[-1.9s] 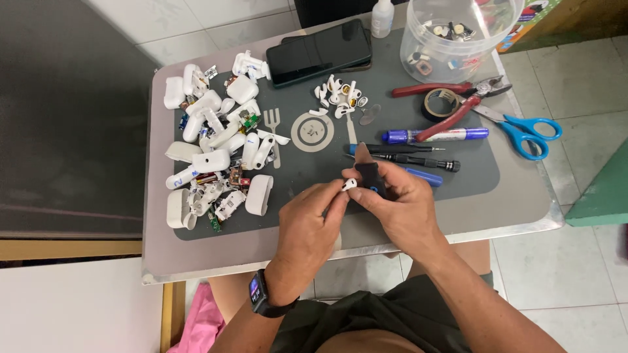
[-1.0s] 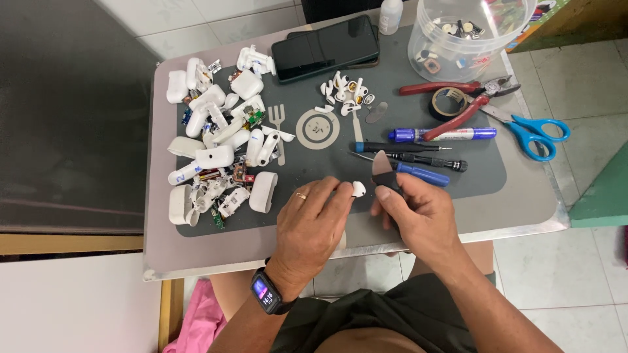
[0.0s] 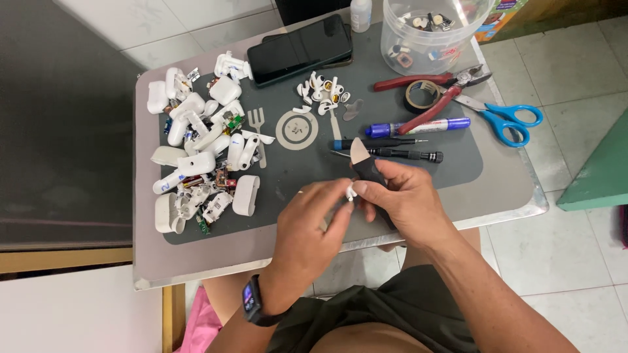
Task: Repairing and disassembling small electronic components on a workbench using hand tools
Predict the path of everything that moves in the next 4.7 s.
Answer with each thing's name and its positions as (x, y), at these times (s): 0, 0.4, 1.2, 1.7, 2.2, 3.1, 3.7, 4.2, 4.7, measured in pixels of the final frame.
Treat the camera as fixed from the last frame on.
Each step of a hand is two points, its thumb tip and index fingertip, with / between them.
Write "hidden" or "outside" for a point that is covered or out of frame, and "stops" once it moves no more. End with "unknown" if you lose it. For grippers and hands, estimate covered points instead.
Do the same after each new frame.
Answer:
black-handled pry knife: (368, 172) (376, 173) (348, 187) (345, 184) (339, 182) (328, 183) (349, 178) (332, 183) (330, 181)
white earbud: (350, 193) (339, 184) (324, 180) (323, 178) (321, 174) (313, 179) stops
left hand: (346, 200)/(348, 178) (334, 191)/(336, 176) (318, 174)/(320, 177) (319, 171)/(321, 178) (317, 171)/(320, 178) (310, 177)/(312, 186) (306, 184)/(312, 180) (310, 179)/(315, 176) (311, 174)/(314, 181)
right hand: (357, 187)/(353, 179) (371, 174)/(358, 170) (347, 194)/(361, 208) (344, 192)/(356, 204) (337, 189)/(354, 202) (329, 196)/(344, 197) (339, 187)/(355, 196) (328, 189)/(343, 197) (330, 191)/(344, 197)

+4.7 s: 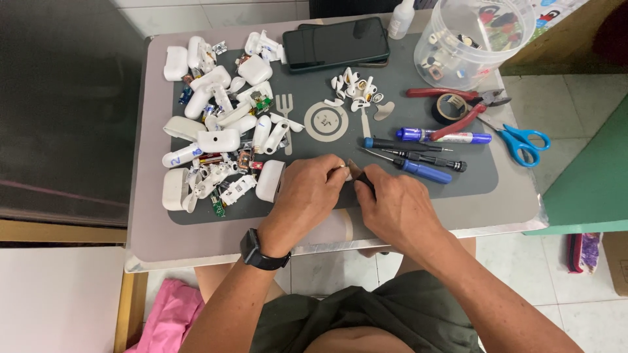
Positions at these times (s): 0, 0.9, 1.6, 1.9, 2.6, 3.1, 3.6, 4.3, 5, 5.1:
black-handled pry knife: (362, 176) hidden (358, 175) (357, 173) (357, 170) (364, 171) (358, 166) (351, 162) (373, 155) (376, 154)
white earbud: (346, 174) hidden (344, 169) (344, 167) (345, 160) (347, 162) (346, 158) hidden hidden hidden
left hand: (343, 167)/(342, 175) (350, 184)/(350, 180) (344, 166)/(345, 165) (346, 167)/(345, 166) (342, 159)/(336, 171) (340, 154)/(341, 164) (343, 157)/(339, 166) (343, 159)/(335, 173) (336, 161)/(340, 160) (327, 157)/(336, 160)
right hand: (362, 187)/(373, 194) (352, 187)/(362, 182) (359, 185)/(372, 191) (358, 184)/(371, 191) (358, 181)/(368, 187) (358, 178)/(371, 187) (356, 176)/(368, 184) (350, 172)/(362, 175) (357, 166)/(367, 170) (370, 163)/(378, 176)

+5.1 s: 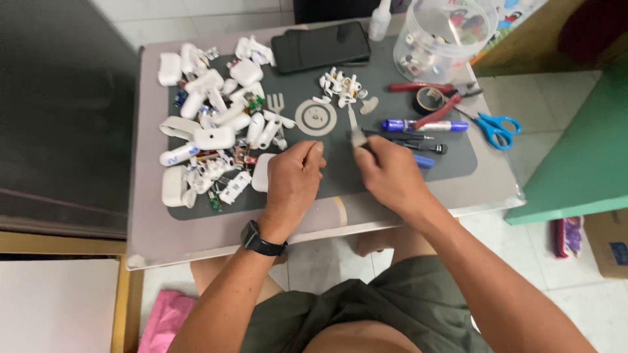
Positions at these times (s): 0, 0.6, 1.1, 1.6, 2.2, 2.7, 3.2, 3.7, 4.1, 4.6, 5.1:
black-handled pry knife: (364, 146) (398, 165) (394, 164) (411, 177) stops
white earbud: hidden hidden hidden hidden hidden (347, 99) (340, 115) (366, 109) stops
left hand: (318, 147)/(326, 150) (342, 172)/(339, 175) (315, 187)/(309, 206) (354, 183)/(350, 199) (342, 117)/(337, 122) (352, 101)/(352, 97) (348, 110)/(347, 113) (318, 92)/(320, 102) (308, 89)/(305, 96) (282, 114)/(282, 128) (248, 131)/(244, 146)
right hand: (358, 152)/(366, 164) (394, 171)/(391, 152) (405, 162)/(403, 151) (606, 232)/(607, 242) (463, 169)/(458, 158) (446, 171)/(440, 160) (448, 171)/(434, 165) (449, 175)/(433, 167) (450, 176)/(435, 167) (450, 169)/(438, 164) (447, 167)/(435, 163)

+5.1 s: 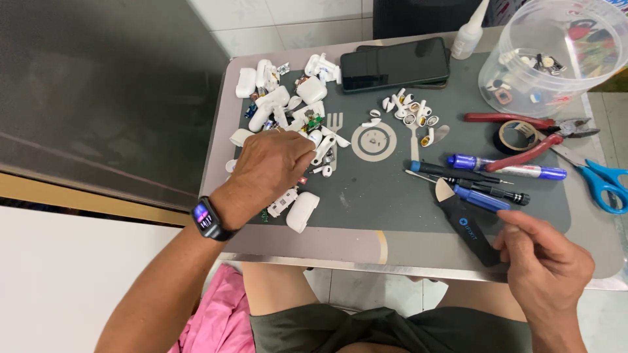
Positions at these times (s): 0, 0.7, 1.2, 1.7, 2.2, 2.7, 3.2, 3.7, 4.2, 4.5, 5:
white earbud: hidden (354, 190) (371, 191) (395, 207) (399, 206) (401, 207) (401, 207) (402, 205) (399, 206) stops
left hand: (298, 151)/(291, 166) (331, 173)/(335, 177) (348, 189)/(351, 187) (384, 190)/(386, 184) (384, 188)/(388, 187) (389, 200)/(391, 193) (391, 199)/(393, 191) (388, 197)/(398, 191) (384, 196)/(392, 189) (379, 198)/(389, 189) (381, 201)/(384, 193)
right hand: (516, 222)/(501, 214) (370, 211)/(379, 188) (368, 199)/(373, 193) (396, 215)/(392, 205) (398, 216)/(395, 204) (397, 218)/(395, 203) (395, 216)/(395, 201) (396, 215)/(396, 200) (388, 217)/(394, 203) stops

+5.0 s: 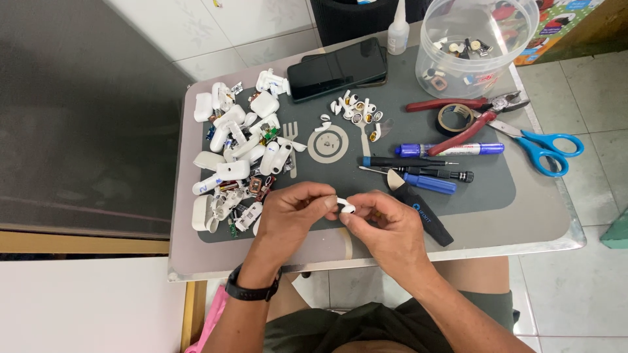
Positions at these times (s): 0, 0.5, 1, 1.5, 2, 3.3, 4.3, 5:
left hand: (334, 200)/(336, 192) (338, 198)/(339, 192) (337, 211)/(334, 195) (337, 213)/(336, 200) (336, 210)/(340, 199) (333, 194)/(338, 200) (332, 184)/(337, 192) (338, 189)/(342, 192)
right hand: (342, 218)/(347, 204) (345, 217)/(349, 203) (346, 218)/(349, 202) (343, 220)/(347, 204) (348, 218)/(349, 204) (348, 212)/(349, 201) (349, 210)/(345, 202) (355, 207)/(349, 200)

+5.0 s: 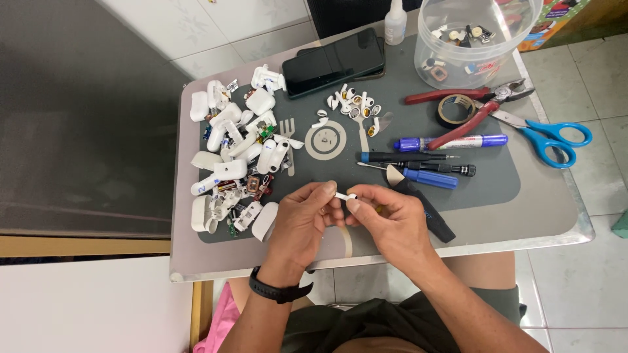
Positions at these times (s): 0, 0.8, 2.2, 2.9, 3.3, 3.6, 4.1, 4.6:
left hand: (334, 186)/(337, 190) (326, 180)/(339, 189) (330, 202)/(338, 189) (329, 198)/(335, 192) (335, 200)/(336, 190) (335, 197)/(340, 192) (333, 190)/(341, 196) (332, 189)/(339, 198)
right hand: (350, 205)/(344, 198) (350, 201)/(344, 195) (353, 203)/(346, 197) (346, 209)/(346, 196) stops

